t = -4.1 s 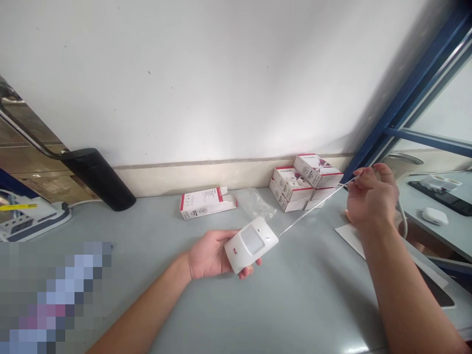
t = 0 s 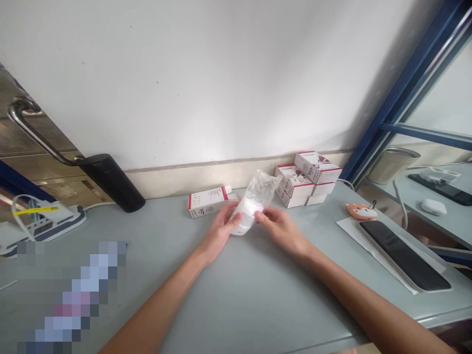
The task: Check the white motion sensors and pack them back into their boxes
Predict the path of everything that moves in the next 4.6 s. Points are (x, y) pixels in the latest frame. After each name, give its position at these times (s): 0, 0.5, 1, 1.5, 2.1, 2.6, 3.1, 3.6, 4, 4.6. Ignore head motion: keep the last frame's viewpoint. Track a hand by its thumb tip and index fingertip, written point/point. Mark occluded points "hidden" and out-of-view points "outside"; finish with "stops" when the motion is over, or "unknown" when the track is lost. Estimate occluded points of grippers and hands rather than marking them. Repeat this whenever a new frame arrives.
white motion sensor with antenna: (244, 215) (251, 215) (250, 217) (241, 212) (242, 207) (247, 209) (248, 216) (243, 211) (242, 228) (268, 200)
clear plastic bag: (254, 199) (250, 209) (250, 212) (238, 209) (240, 206) (246, 208) (247, 215) (244, 210) (243, 225) (271, 199)
left hand: (243, 213)/(246, 206) (249, 232)/(247, 209) (254, 234)/(251, 214) (232, 200)/(240, 200) (244, 214)/(223, 186) (244, 215)/(237, 202) (229, 202)/(247, 202) (231, 199)/(240, 209) (250, 216)/(249, 222) (210, 212)/(209, 196)
right hand: (256, 213)/(249, 215) (256, 224)/(252, 223) (251, 234)/(251, 224) (259, 211)/(267, 225) (261, 208)/(266, 212) (266, 200)/(273, 210) (266, 207)/(271, 215) (261, 213)/(264, 219) (248, 251)/(248, 205) (259, 214)/(273, 183)

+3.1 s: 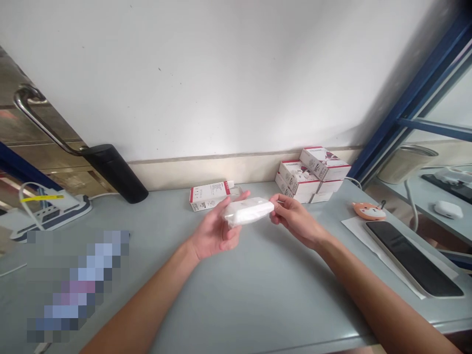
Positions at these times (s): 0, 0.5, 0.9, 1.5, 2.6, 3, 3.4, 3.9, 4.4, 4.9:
white motion sensor with antenna: (249, 211) (244, 206) (242, 223) (270, 196) (265, 192) hidden hidden hidden hidden hidden
clear plastic bag: (248, 210) (244, 205) (242, 220) (270, 195) (265, 191) hidden hidden hidden hidden hidden
red and white sensor box: (209, 196) (209, 196) (209, 196) (219, 195) (250, 207) (251, 210) (256, 215) (256, 224) (252, 225) (237, 215)
left hand: (230, 197)/(248, 197) (232, 194)/(241, 204) (251, 212)/(250, 217) (210, 206)/(210, 190) (240, 217)/(243, 190) (251, 226)/(238, 192) (255, 226)/(253, 212) (263, 231)/(242, 213) (257, 228)/(254, 212) (227, 195)/(219, 195)
right hand: (268, 202)/(272, 211) (263, 208)/(266, 215) (247, 246)/(249, 200) (260, 210)/(276, 178) (264, 212)/(256, 196) (263, 209)/(262, 194) (272, 204)/(279, 177) (267, 215)/(264, 205) (263, 218)/(260, 212) (247, 232)/(246, 202)

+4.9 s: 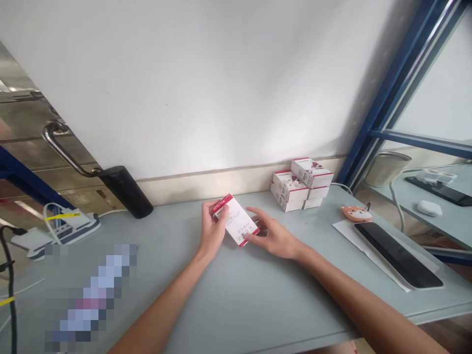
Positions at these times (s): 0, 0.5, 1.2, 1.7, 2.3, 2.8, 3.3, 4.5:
red and white sensor box: (235, 220) (229, 221) (234, 228) (235, 231) (233, 235) (237, 232) (236, 233) (240, 223)
small white mounting bracket: (291, 181) (291, 183) (291, 185) (259, 193) (223, 206) (234, 213) (231, 216) hidden
left hand: (227, 205)/(220, 205) (232, 216)/(226, 204) (230, 206)/(215, 213) (225, 211)/(238, 210) (225, 211)/(237, 212) (221, 211)/(219, 214) (219, 213)/(219, 214) (249, 230)/(247, 221)
right hand: (246, 238)/(245, 210) (281, 195)/(281, 180) (290, 189)/(286, 185) (266, 207)/(263, 190) (247, 214)/(222, 208) (249, 211)/(237, 208) (244, 221)/(235, 228) (258, 214)/(248, 215)

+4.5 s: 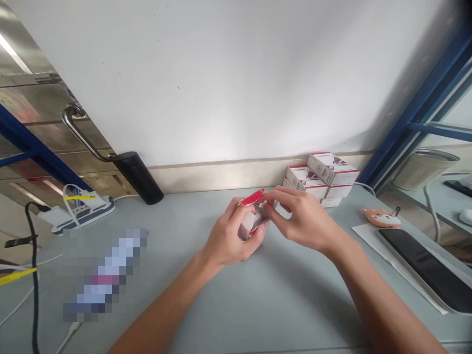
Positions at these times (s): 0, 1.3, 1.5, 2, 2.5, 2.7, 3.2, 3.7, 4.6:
red and white sensor box: (251, 218) (256, 224) (254, 224) (255, 224) (252, 226) (250, 224) (241, 201) (237, 209) (225, 197)
left hand: (259, 226)/(258, 216) (262, 231)/(263, 222) (257, 222)/(252, 210) (252, 214)/(249, 209) (245, 209)/(243, 204) (236, 201)/(232, 203) (229, 194)/(223, 191) (228, 200)/(231, 193) (224, 212)/(228, 197)
right hand: (271, 209)/(259, 210) (265, 217)/(263, 208) (261, 208)/(252, 198) (259, 204)/(251, 191) (256, 209)/(253, 207) (252, 218)/(245, 196) (247, 218)/(246, 199) (242, 229)/(233, 211) unknown

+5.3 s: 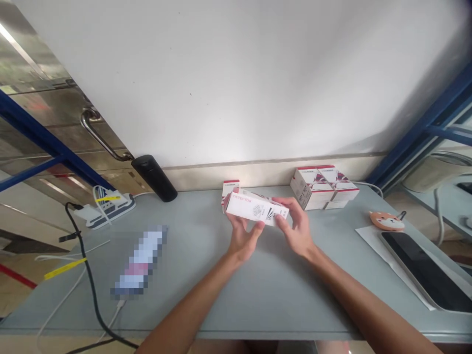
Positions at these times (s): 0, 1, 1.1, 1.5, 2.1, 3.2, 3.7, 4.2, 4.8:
red and white sensor box: (256, 208) (267, 214) (271, 213) (268, 210) (268, 206) (274, 205) (268, 205) (271, 203) (265, 208)
small white mounting bracket: hidden hidden hidden hidden (270, 208) (323, 182) stops
left hand: (261, 217)/(235, 193) (264, 228)/(272, 217) (263, 229)/(271, 220) (260, 225)/(274, 210) (261, 223)/(260, 198) (262, 221)/(268, 202) (261, 219)/(265, 200) (261, 218)/(263, 198) (258, 221)/(270, 205)
right hand: (276, 212)/(274, 202) (296, 197)/(289, 194) (295, 194)/(290, 190) (287, 199)/(284, 195) (284, 207)/(285, 219) (318, 184)/(321, 176) (285, 211)/(280, 211) (332, 183)/(326, 180) (286, 209)/(278, 209)

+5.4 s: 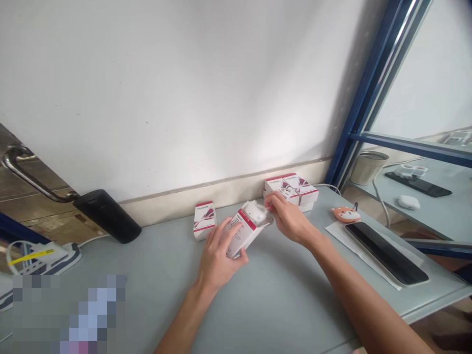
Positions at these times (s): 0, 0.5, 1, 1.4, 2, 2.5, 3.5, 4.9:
red and white sensor box: (243, 229) (230, 238) (220, 237) stops
white motion sensor with antenna: (255, 212) (261, 214) (254, 252) (226, 228) (243, 243) (250, 258) (250, 266) (238, 245)
clear plastic bag: (257, 210) (263, 211) (277, 188) (244, 208) stops
left hand: (236, 245)/(241, 225) (234, 239)/(238, 220) (244, 240)/(256, 236) (216, 225)/(224, 214) (234, 230)/(251, 227) (246, 245)/(260, 246) (244, 245)/(258, 253) (229, 234)/(243, 226)
right hand: (275, 209)/(267, 210) (279, 192)/(278, 198) (300, 184)/(296, 185) (256, 218)/(247, 199) (258, 205)/(254, 221) (308, 175)/(302, 184) (323, 173)/(325, 175) (254, 215)/(255, 226)

